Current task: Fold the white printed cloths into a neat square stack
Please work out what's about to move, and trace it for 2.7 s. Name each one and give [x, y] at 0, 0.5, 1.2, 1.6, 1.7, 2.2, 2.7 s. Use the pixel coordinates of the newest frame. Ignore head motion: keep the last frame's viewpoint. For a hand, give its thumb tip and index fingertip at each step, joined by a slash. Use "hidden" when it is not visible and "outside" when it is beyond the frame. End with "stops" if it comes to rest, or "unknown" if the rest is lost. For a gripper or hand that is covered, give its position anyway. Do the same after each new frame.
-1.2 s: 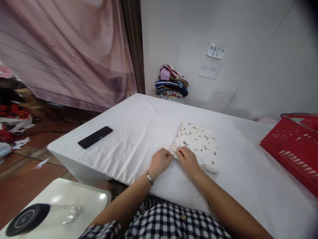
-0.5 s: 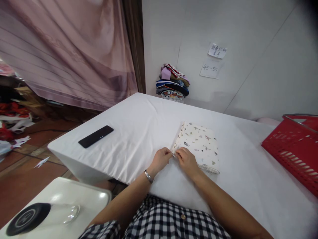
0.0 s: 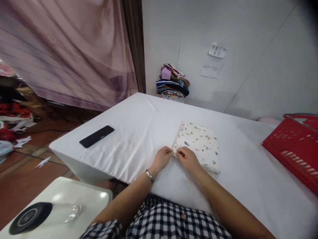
left hand: [172, 153]/[172, 154] [173, 152]/[172, 151] [171, 153]/[171, 150] [171, 153]/[172, 149] [171, 153]/[172, 149] [170, 154]/[172, 150] [180, 146]/[180, 142]
right hand: [178, 153]/[177, 155] [177, 152]/[175, 156] [208, 165]/[205, 160] [208, 164]/[205, 154] [203, 156]/[200, 147] [180, 131]/[180, 127] [178, 132]/[179, 126]

